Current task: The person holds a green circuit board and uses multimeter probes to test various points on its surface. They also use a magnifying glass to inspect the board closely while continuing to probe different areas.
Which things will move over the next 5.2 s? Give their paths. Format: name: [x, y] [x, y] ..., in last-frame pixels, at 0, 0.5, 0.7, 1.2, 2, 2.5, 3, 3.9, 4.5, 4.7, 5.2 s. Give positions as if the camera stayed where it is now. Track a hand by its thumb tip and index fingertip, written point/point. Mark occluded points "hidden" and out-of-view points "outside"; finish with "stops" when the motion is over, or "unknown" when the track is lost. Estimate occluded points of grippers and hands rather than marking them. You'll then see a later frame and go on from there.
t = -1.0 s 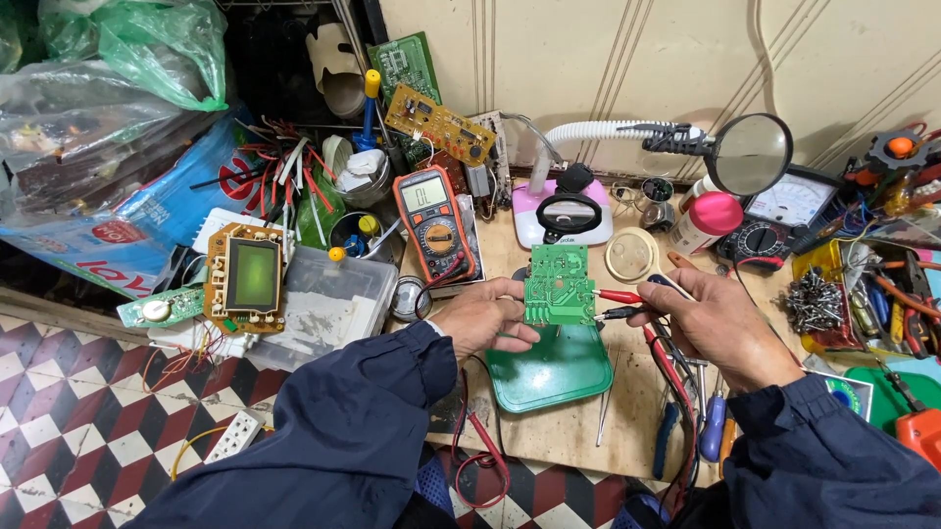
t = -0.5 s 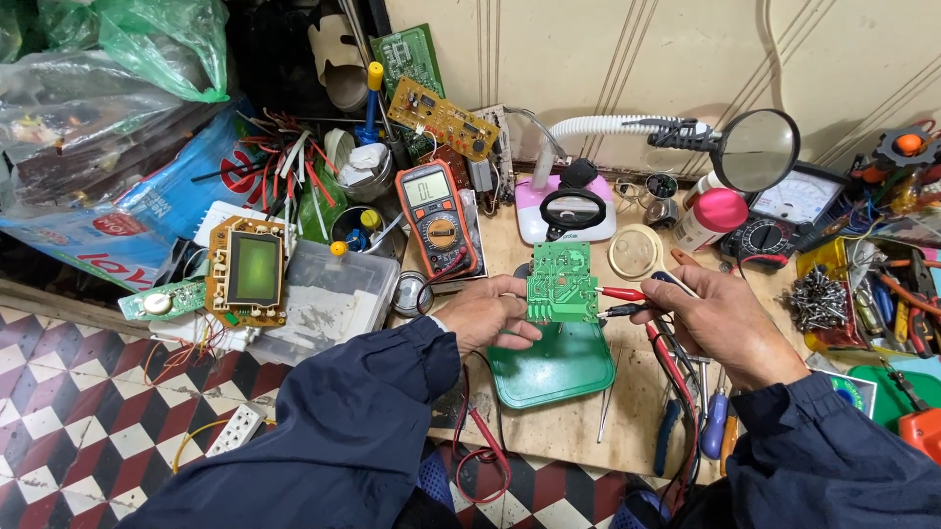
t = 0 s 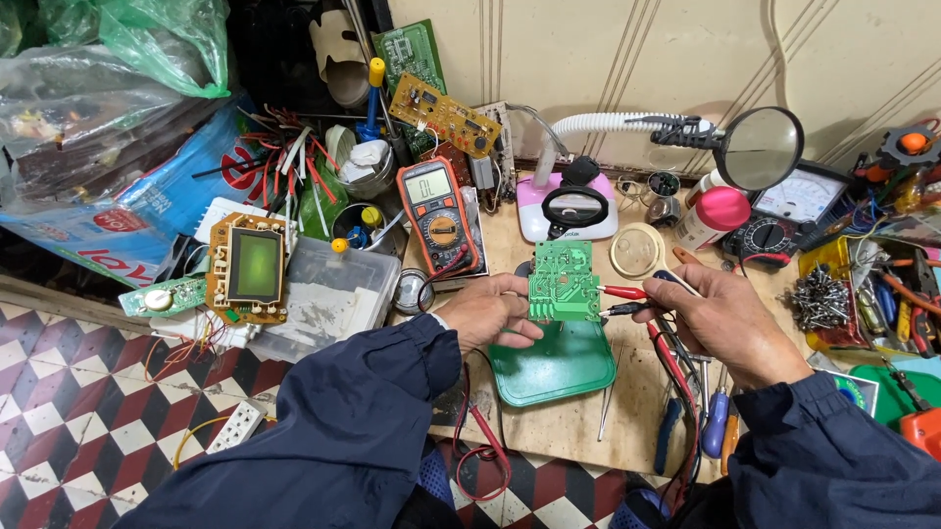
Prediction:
left hand: [527, 304]/[532, 289] [533, 311]/[532, 291] [533, 316]/[533, 295] [531, 320]/[532, 293] stops

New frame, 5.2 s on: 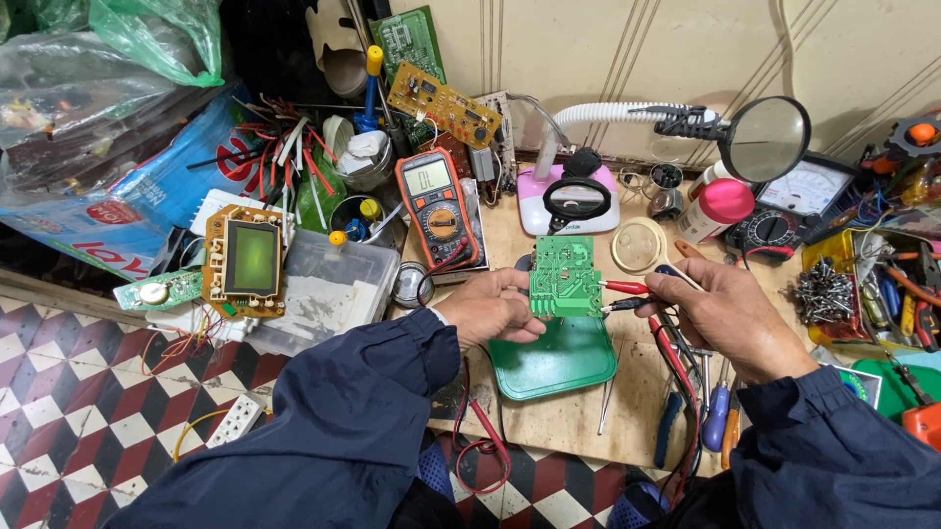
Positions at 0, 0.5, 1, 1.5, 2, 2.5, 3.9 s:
green circuit board: [565, 278] [565, 276] [565, 278] [538, 283] [507, 334] [509, 340] [546, 351]
red and black test leads with probes and clips: [659, 332] [659, 332] [659, 333] [679, 344] [692, 351] [700, 354] [703, 350]
left hand: [529, 317]/[532, 284] [530, 317]/[534, 285] [530, 317]/[534, 285] [514, 311]/[512, 297] [490, 365]/[489, 350] [498, 370]/[489, 356] [550, 352]/[527, 318]
right hand: [647, 276]/[646, 294] [646, 275]/[647, 295] [647, 275]/[647, 296] [629, 277]/[635, 297] [668, 301]/[663, 320] [689, 303]/[683, 326] [677, 297]/[681, 329]

